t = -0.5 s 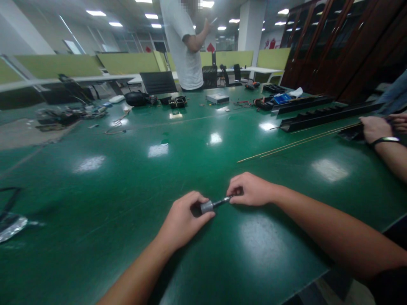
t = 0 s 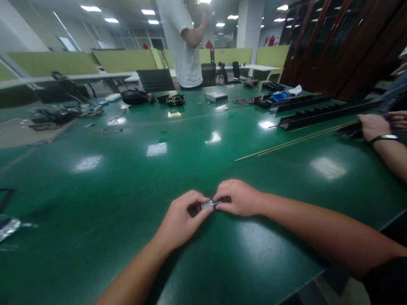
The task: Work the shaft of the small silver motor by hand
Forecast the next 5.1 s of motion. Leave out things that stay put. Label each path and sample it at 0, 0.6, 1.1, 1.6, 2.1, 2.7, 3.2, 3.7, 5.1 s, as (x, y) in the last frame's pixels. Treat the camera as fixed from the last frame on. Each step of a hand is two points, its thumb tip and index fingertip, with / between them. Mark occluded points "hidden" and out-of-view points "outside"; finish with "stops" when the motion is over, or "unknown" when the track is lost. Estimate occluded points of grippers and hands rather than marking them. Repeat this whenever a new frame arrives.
right hand: (217, 208)/(214, 205) (219, 209)/(216, 206) (222, 208)/(221, 205) (230, 203)/(227, 201) (235, 201)/(232, 198) (217, 211)/(215, 207) (218, 211)/(216, 207) (225, 208)/(223, 205) (216, 211)/(214, 208)

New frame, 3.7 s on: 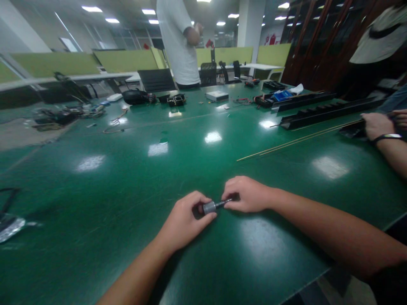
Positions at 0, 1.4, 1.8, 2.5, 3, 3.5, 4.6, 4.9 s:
right hand: (227, 207)/(224, 204) (218, 210)/(216, 206) (220, 211)/(217, 207) (226, 207)/(225, 205) (233, 204)/(231, 202) (239, 200)/(235, 199) (221, 212)/(218, 208) (222, 212)/(220, 209)

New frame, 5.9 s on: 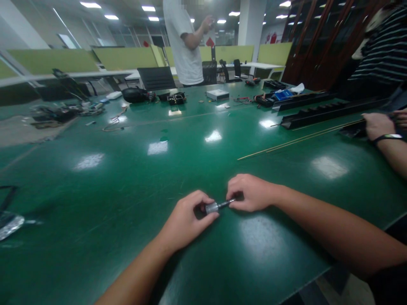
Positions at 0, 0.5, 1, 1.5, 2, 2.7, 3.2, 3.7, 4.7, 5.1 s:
right hand: (232, 206)/(230, 205) (239, 199)/(236, 198) (222, 210)/(221, 207) (221, 211)/(219, 208) (226, 209)/(224, 206) (233, 205)/(230, 203) (234, 202)/(232, 200) (235, 200)/(233, 198) (220, 210)/(218, 207) (223, 211)/(222, 207)

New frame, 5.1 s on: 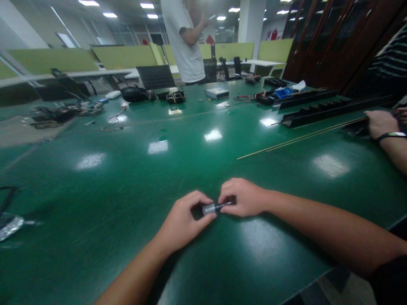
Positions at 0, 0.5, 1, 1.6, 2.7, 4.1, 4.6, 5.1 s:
right hand: (222, 212)/(221, 208) (229, 208)/(228, 205) (239, 200)/(237, 199) (230, 210)/(228, 206) (222, 214)/(218, 210) (241, 206)/(236, 201) (235, 208)/(232, 202) (216, 210)/(215, 208)

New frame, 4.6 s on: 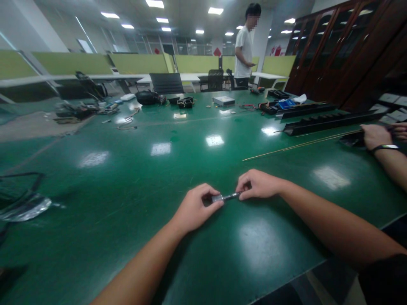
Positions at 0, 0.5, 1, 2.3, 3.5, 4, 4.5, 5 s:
right hand: (241, 201)/(238, 197) (224, 202)/(222, 201) (223, 205)/(224, 202) (226, 203)/(221, 196) (236, 200)/(235, 196) (242, 197)/(240, 193) (222, 204)/(220, 200) (224, 201)/(221, 198)

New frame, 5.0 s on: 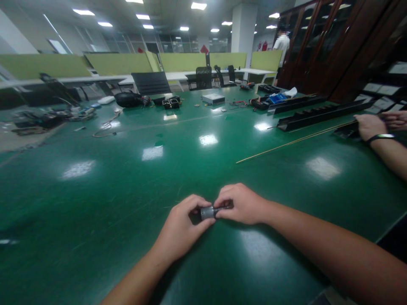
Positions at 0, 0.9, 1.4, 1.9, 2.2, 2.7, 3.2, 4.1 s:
right hand: (218, 216)/(214, 212) (227, 214)/(224, 209) (237, 210)/(234, 206) (240, 210)/(236, 206) (233, 211)/(231, 207) (220, 216)/(216, 212) stops

